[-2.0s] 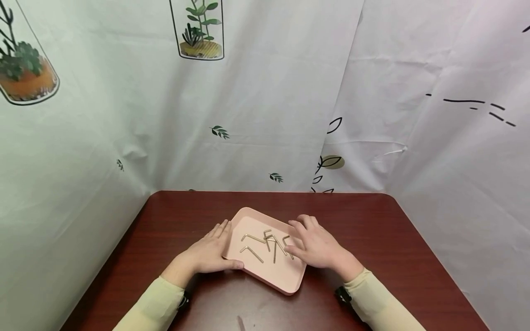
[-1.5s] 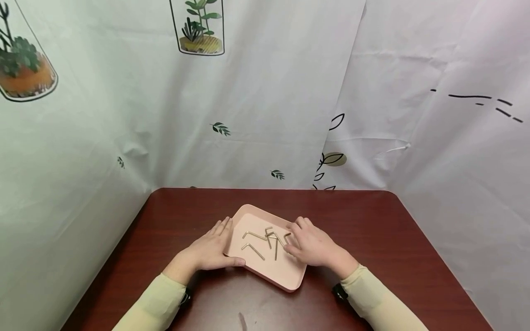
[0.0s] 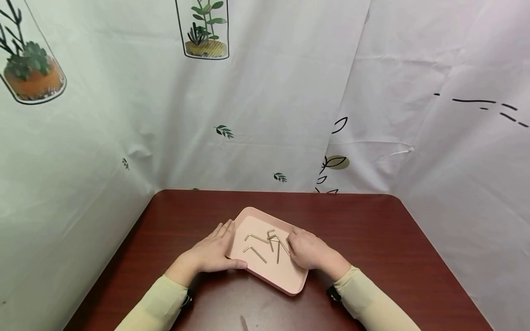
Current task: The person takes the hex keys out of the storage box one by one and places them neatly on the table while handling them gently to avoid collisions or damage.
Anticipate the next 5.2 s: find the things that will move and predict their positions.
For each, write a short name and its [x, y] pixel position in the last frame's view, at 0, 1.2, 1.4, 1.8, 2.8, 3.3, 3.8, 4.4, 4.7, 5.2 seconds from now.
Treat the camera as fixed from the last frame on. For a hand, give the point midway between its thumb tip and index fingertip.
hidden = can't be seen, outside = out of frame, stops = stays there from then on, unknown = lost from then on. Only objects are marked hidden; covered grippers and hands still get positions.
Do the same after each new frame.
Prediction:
L-shaped metal hex key: [289, 245] [289, 245] [289, 244] [288, 245] [291, 243] [293, 240] [297, 234] [300, 231] [303, 228] [313, 227]
right hand: [288, 250] [289, 252] [288, 252] [288, 252] [289, 248] [291, 246] [298, 243] [301, 240] [304, 238] [312, 235]

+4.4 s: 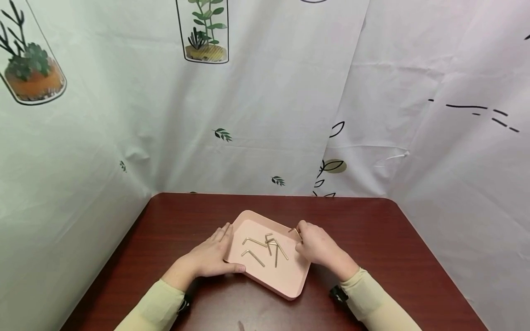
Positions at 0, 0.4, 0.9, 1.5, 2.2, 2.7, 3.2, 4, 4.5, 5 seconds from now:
L-shaped metal hex key: [298, 234] [301, 231] [312, 229] [321, 230] [326, 231] stops
right hand: [299, 243] [302, 241] [310, 237] [321, 238] [326, 240] [329, 241] [329, 242] [330, 246] [329, 241] [330, 241]

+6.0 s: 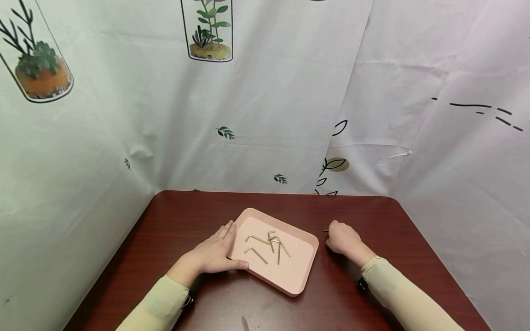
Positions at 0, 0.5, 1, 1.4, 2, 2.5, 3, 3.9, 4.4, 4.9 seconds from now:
right hand: [332, 238] [332, 238] [332, 239] [332, 236] [329, 230] [320, 226] [310, 226] [298, 234] [294, 239] [290, 239]

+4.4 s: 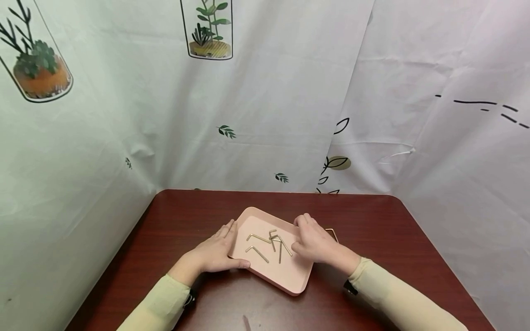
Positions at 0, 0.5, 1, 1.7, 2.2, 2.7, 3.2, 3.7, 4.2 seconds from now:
right hand: [295, 238] [292, 238] [288, 241] [286, 246] [284, 247] [280, 246] stops

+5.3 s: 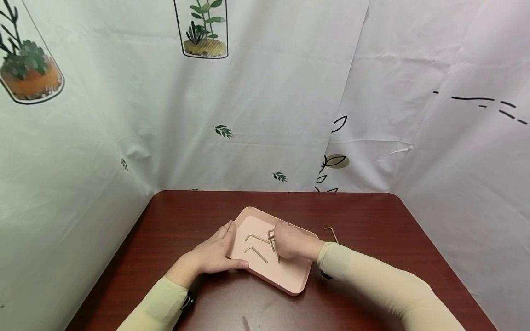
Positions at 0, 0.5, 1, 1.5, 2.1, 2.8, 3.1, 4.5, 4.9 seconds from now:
L-shaped metal hex key: [275, 238] [276, 238] [278, 237] [279, 237] [284, 234] [292, 230] [295, 228] [316, 222] [321, 222]
right hand: [276, 241] [276, 240] [276, 241] [281, 242] [285, 240] [291, 238] [294, 237] [314, 228] [320, 227]

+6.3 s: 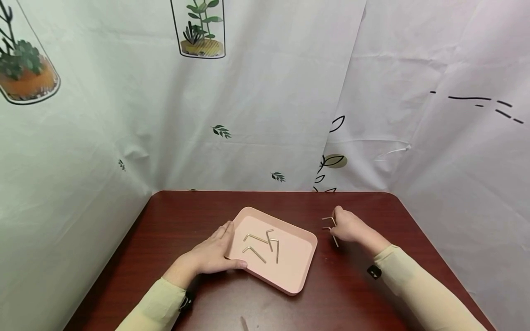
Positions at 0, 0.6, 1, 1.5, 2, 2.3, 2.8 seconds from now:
L-shaped metal hex key: [333, 222] [340, 223] [342, 223] stops
right hand: [333, 228] [341, 230] [344, 231] stops

